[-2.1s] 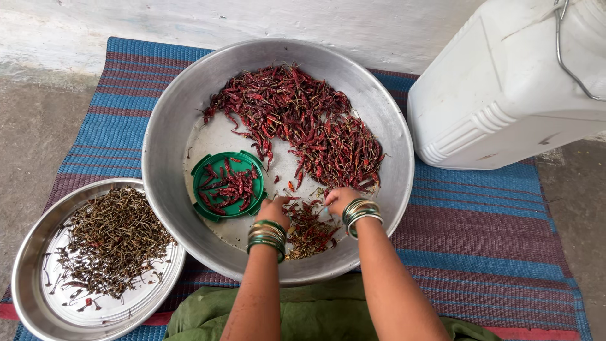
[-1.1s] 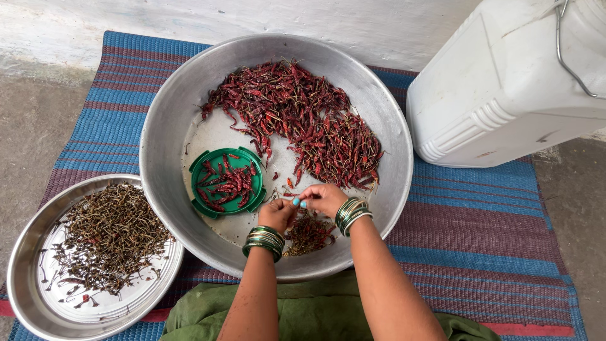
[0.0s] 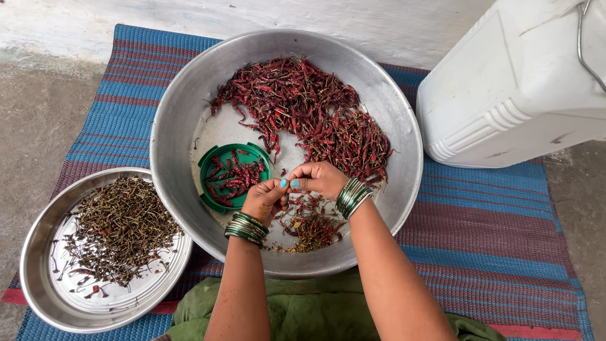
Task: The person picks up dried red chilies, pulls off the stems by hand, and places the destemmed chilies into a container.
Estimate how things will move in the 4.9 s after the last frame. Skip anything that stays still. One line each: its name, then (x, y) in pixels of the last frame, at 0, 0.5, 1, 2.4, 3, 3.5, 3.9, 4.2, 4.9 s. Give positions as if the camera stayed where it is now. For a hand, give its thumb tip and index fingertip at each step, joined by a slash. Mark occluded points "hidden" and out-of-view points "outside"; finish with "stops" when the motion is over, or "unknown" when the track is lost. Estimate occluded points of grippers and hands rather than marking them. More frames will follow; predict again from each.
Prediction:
dried red chili: (288, 182) (282, 167) hidden hidden hidden hidden hidden hidden hidden
left hand: (283, 184)/(286, 191) (276, 167)/(274, 173) (200, 151)/(203, 154) (291, 193)/(289, 189) (285, 187)/(288, 189) (291, 187)/(295, 190) (257, 182)/(258, 186) (255, 193)/(255, 191) (289, 191)/(289, 195)
right hand: (294, 185)/(290, 182) (282, 169)/(279, 170) (263, 155)/(261, 152) (301, 188)/(299, 187) (300, 182)/(297, 182) (305, 181)/(301, 182) (297, 198)/(296, 197) (291, 232)/(290, 228) (300, 194)/(296, 191)

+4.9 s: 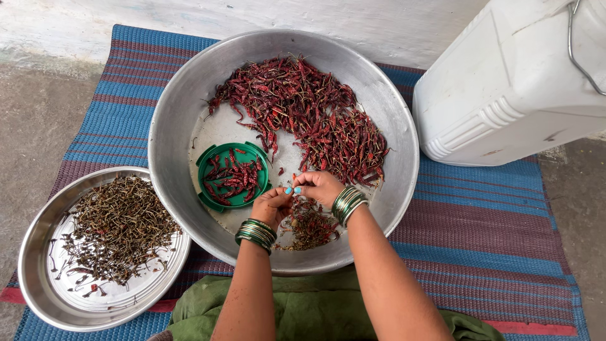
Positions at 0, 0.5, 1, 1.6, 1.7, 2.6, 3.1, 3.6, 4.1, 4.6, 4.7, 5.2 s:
dried red chili: hidden hidden hidden (288, 197) (286, 196) (283, 172) (285, 173) (293, 169) (297, 172) hidden hidden hidden
left hand: (286, 189)/(287, 193) (274, 155)/(278, 159) (263, 185)/(265, 182) (287, 194)/(288, 199) (284, 193)/(285, 199) (280, 176)/(281, 181) (280, 173)/(283, 175) (287, 165)/(289, 169) (275, 161)/(278, 165) (157, 161)/(167, 173) (116, 176)/(132, 188) (143, 195)/(109, 207)
right hand: (298, 191)/(294, 189) (286, 154)/(284, 152) (296, 192)/(296, 185) (294, 200)/(292, 192) (292, 198)/(291, 191) (290, 177)/(287, 173) (291, 174)/(287, 171) (300, 166)/(296, 162) (300, 159)/(297, 153) (258, 150)/(250, 140) (274, 163)/(268, 158) (289, 206)/(289, 201)

